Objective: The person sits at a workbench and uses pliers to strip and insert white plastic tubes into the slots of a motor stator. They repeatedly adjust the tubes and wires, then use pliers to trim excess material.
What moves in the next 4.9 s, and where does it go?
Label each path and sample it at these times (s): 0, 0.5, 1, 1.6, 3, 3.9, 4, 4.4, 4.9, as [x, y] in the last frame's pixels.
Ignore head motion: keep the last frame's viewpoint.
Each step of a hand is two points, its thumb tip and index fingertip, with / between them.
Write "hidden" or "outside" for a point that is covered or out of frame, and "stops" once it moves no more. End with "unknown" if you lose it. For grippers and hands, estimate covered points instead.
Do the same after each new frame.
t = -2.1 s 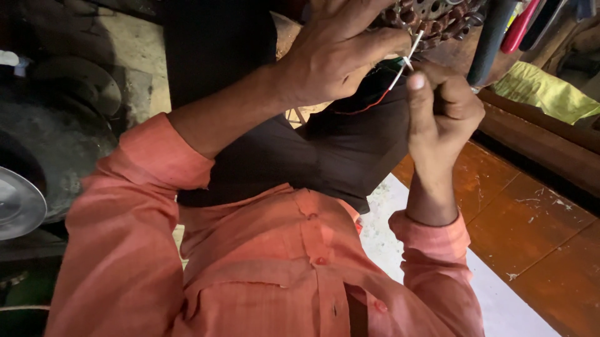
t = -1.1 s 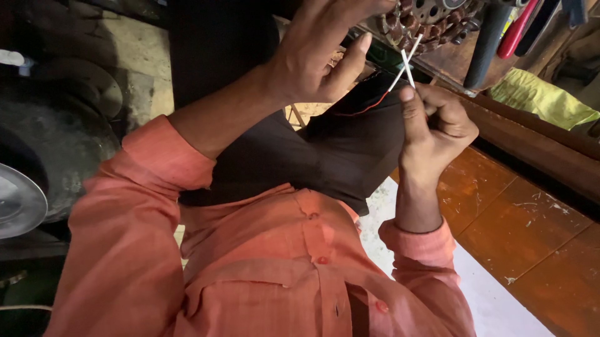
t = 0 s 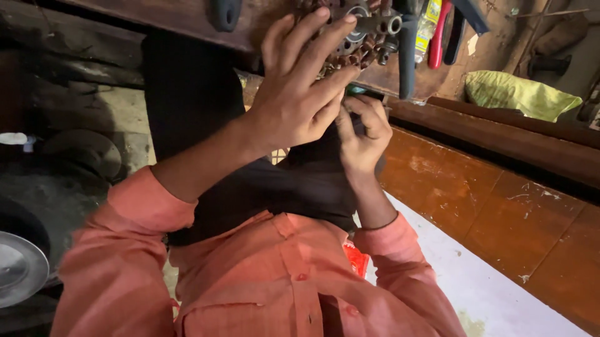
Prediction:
round motor stator with copper windings and lead wires: [349, 33] [345, 37] [345, 37] [345, 37] [349, 44] [347, 50] stops
thin white plastic tube: hidden [346, 142] [345, 128] [349, 97] [362, 101] [367, 97] [366, 99] [375, 112] [375, 110]
left hand: [331, 93]/[347, 73] [342, 177]/[333, 150] [335, 168]/[333, 163] [333, 145]/[335, 127] [336, 95]/[337, 85] [338, 96]/[341, 88] [339, 99]/[342, 88] [321, 99]/[341, 74] [335, 94]/[334, 91]
right hand: [338, 111]/[347, 103] [351, 123]/[355, 114] [341, 131]/[340, 125] [343, 109]/[347, 106] [362, 111]/[370, 108] [370, 105]/[381, 96] [368, 107]/[379, 99] [374, 120]/[384, 118] [374, 118]/[384, 116]

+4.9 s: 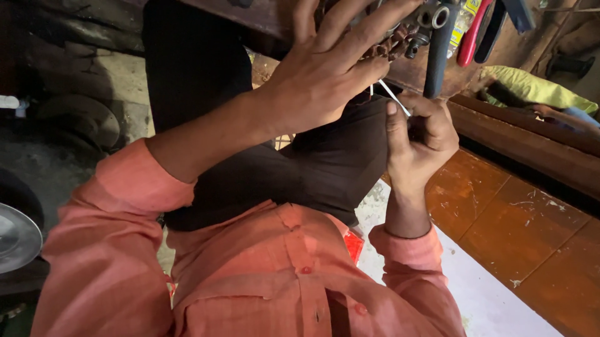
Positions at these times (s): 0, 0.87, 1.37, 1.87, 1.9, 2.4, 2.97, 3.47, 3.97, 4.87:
round motor stator with copper windings and lead wires: [375, 28] [377, 11] [377, 11] [377, 11] [377, 11] [377, 11] [377, 11] outside outside outside
thin white plastic tube: [394, 97] [385, 85] [383, 81] [374, 77] [372, 76] [361, 54] [362, 51] [354, 54] [345, 42] [325, 19]
right hand: [391, 106]/[402, 105] [392, 102]/[397, 103] [389, 99]/[394, 98] [365, 108]/[385, 89] [365, 107]/[384, 89] [383, 101]/[389, 93] [391, 74]/[401, 66] [384, 64]/[390, 53] [388, 54]/[397, 36] [376, 56]/[396, 36]

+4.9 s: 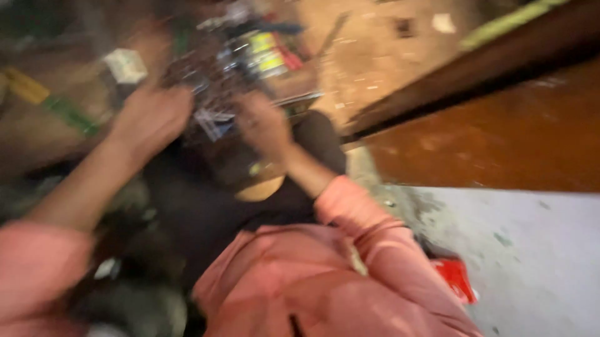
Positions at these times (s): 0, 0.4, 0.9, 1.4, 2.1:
round motor stator with copper windings and lead wires: [204, 84] [197, 88] [191, 82] [188, 88] [187, 87]
thin white plastic tube: [217, 116] [217, 116] [224, 95] [226, 93] [229, 95]
left hand: [177, 107]/[178, 106] [162, 102]/[160, 88] [176, 101]/[168, 94] [191, 105]/[187, 104] [201, 109]/[188, 107]
right hand: [240, 112]/[234, 96] [231, 112]/[232, 93] [226, 96]/[238, 81] [236, 81]/[236, 68] [234, 79]/[230, 64]

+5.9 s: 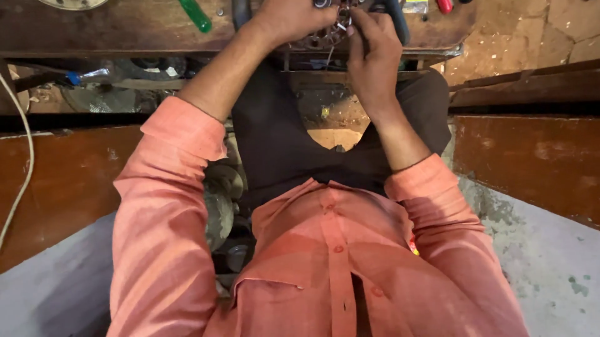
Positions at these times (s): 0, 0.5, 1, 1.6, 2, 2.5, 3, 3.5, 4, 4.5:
round motor stator with copper windings and lead wires: [321, 21] hidden hidden [303, 6] [303, 6] [303, 6] [303, 6] [322, 16] [332, 14] [326, 10]
thin white plastic tube: [341, 26] [347, 26] [347, 28] [327, 2] stops
right hand: [352, 26]/[353, 9] [359, 25]/[353, 5] [358, 25]/[353, 4] [356, 86]/[358, 76] [353, 79]/[357, 74] [363, 51]/[364, 41] [363, 50]/[366, 40] [364, 52]/[365, 42] [359, 46]/[359, 37] [350, 49]/[358, 28]

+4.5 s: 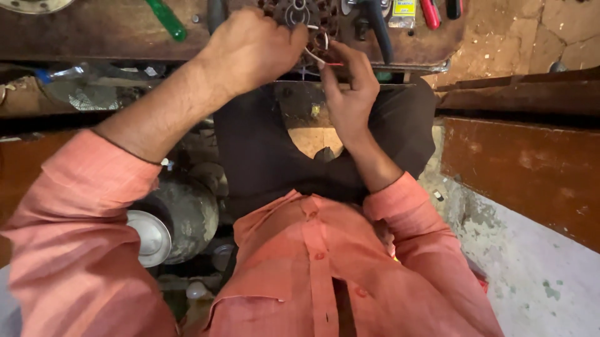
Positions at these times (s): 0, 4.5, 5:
right hand: [326, 64]/[334, 43] [315, 54]/[302, 45] [305, 52]/[308, 44]

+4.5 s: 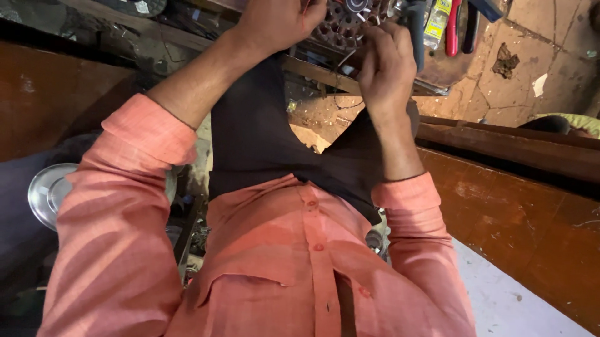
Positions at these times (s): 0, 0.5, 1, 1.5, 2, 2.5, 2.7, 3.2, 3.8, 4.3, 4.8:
right hand: [374, 42]/[369, 29] [367, 37]/[373, 31] [374, 52]/[383, 40] [318, 94]/[316, 89] [340, 122]/[345, 106] [380, 64]/[390, 72] [372, 61]/[382, 66] [367, 50]/[372, 50] [363, 50]/[371, 48] [355, 88]/[370, 53] [342, 68]/[352, 54]

